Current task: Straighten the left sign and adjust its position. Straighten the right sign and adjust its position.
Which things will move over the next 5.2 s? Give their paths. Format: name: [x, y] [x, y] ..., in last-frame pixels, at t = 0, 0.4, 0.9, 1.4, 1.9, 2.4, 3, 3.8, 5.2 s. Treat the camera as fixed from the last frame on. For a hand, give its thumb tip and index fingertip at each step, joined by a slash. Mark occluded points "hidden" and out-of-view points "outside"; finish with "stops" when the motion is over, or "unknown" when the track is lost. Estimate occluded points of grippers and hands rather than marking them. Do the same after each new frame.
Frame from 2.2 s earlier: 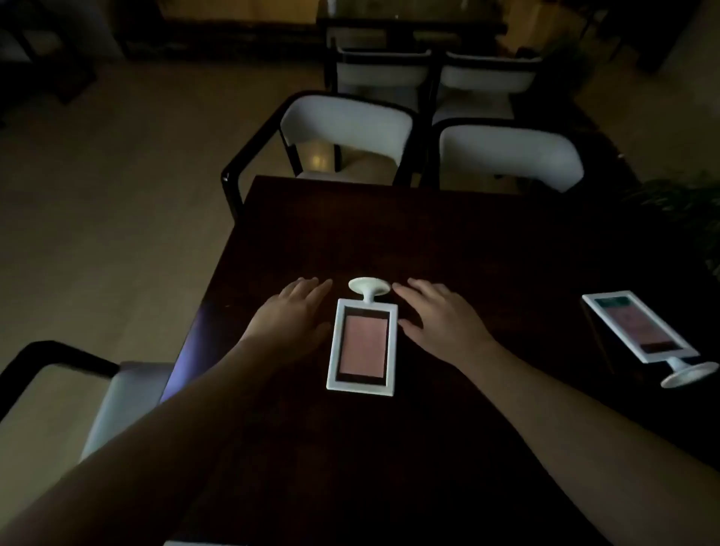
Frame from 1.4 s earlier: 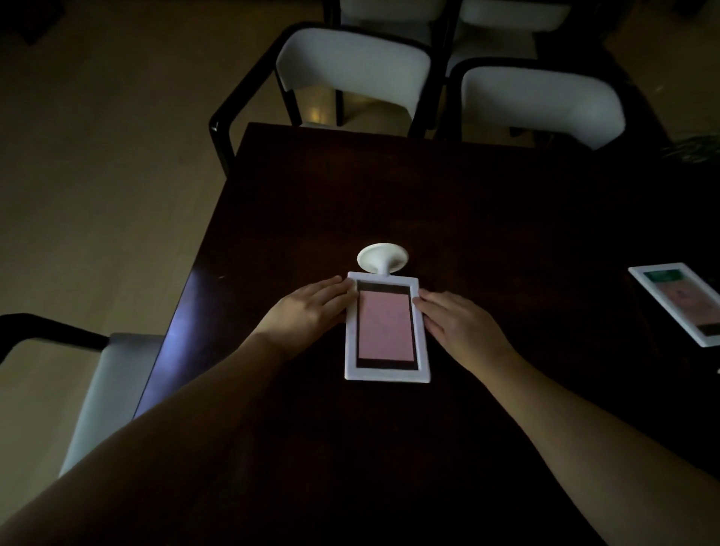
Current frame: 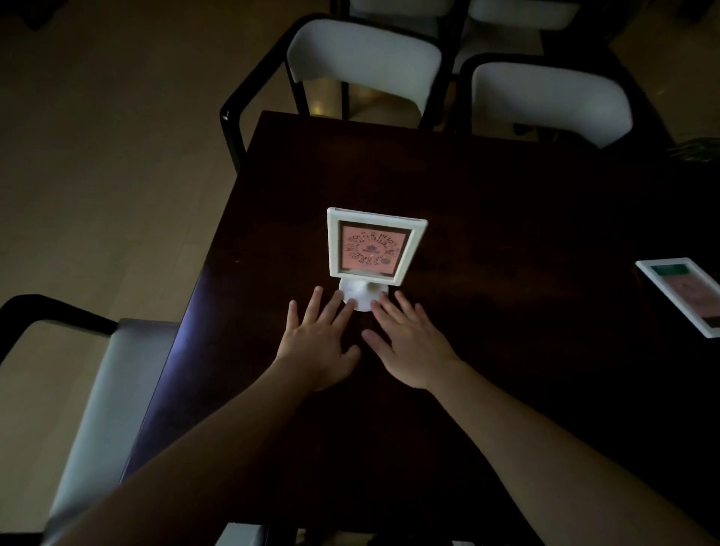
white sign stand with pink card: [372, 253] [369, 226] [366, 208] [363, 219] stops
white sign stand with green and pink card: [690, 295] [690, 295] [690, 295] [690, 295] [690, 295] [690, 295] [690, 295] [698, 300] outside
left hand: [358, 344]/[351, 296] [362, 320]/[351, 273] [356, 298]/[350, 256] [365, 329]/[349, 278] outside/[517, 428] outside outside outside/[711, 338] outside/[685, 349]
right hand: [365, 329]/[374, 298] [364, 303]/[373, 272] [375, 283]/[374, 256] [412, 319]/[413, 275] outside outside outside outside outside

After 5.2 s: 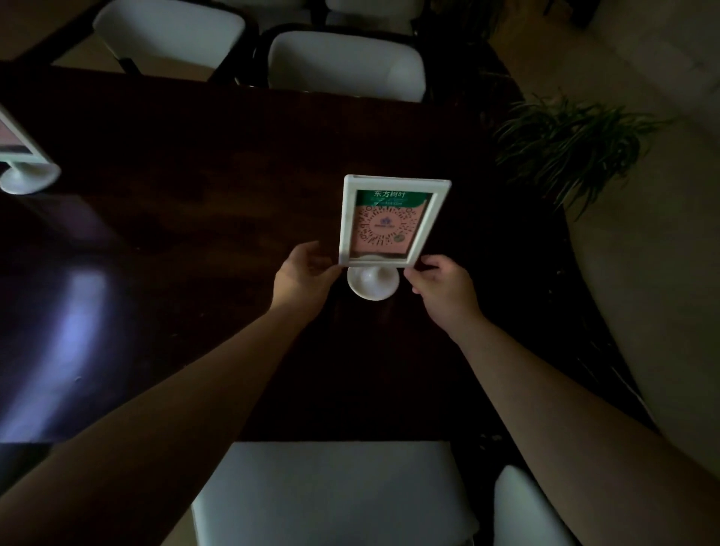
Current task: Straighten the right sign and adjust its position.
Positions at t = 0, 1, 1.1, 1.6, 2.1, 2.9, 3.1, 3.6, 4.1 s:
white sign stand with green and pink card: [387, 227] [389, 200] [389, 195] [391, 165] [390, 164] [390, 164] [390, 164] [393, 163] [392, 148]
left hand: [339, 266]/[320, 247] [369, 295]/[367, 260] [369, 287]/[366, 254] [373, 257]/[368, 228] [363, 254]/[350, 219] [272, 396]/[226, 327] [276, 397]/[231, 334] [370, 281]/[330, 237] [376, 235]/[341, 197]
right hand: [408, 270]/[417, 265] [388, 287]/[389, 262] [389, 278]/[390, 255] [387, 247]/[390, 226] [386, 246]/[391, 220] [410, 225]/[429, 203] [416, 198]/[443, 170] [403, 178]/[408, 168] [406, 158]/[410, 152]

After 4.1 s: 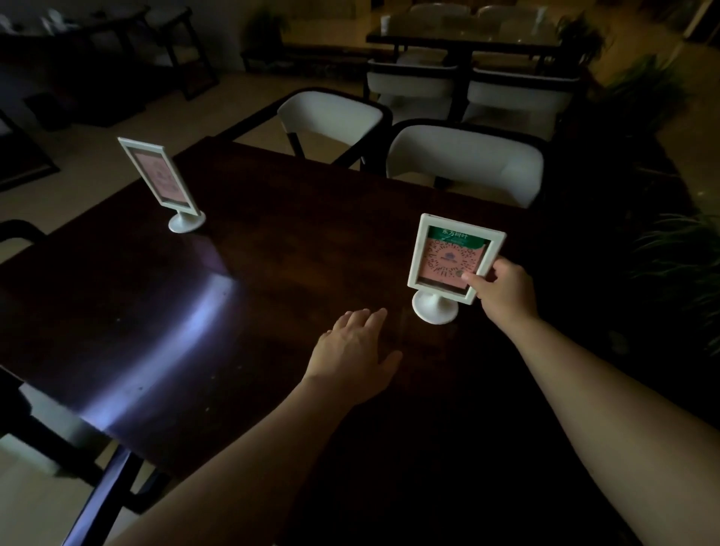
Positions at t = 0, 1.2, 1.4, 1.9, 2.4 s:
white sign stand with green and pink card: [451, 263] [478, 267] stops
left hand: [400, 350]/[381, 302] [392, 358]/[373, 313] [385, 361]/[366, 315] [348, 378]/[328, 327] [323, 381]/[305, 330]
right hand: [466, 275]/[474, 269] [488, 286]/[510, 278] [469, 315]/[483, 322] [418, 335]/[445, 311] [414, 340]/[442, 314]

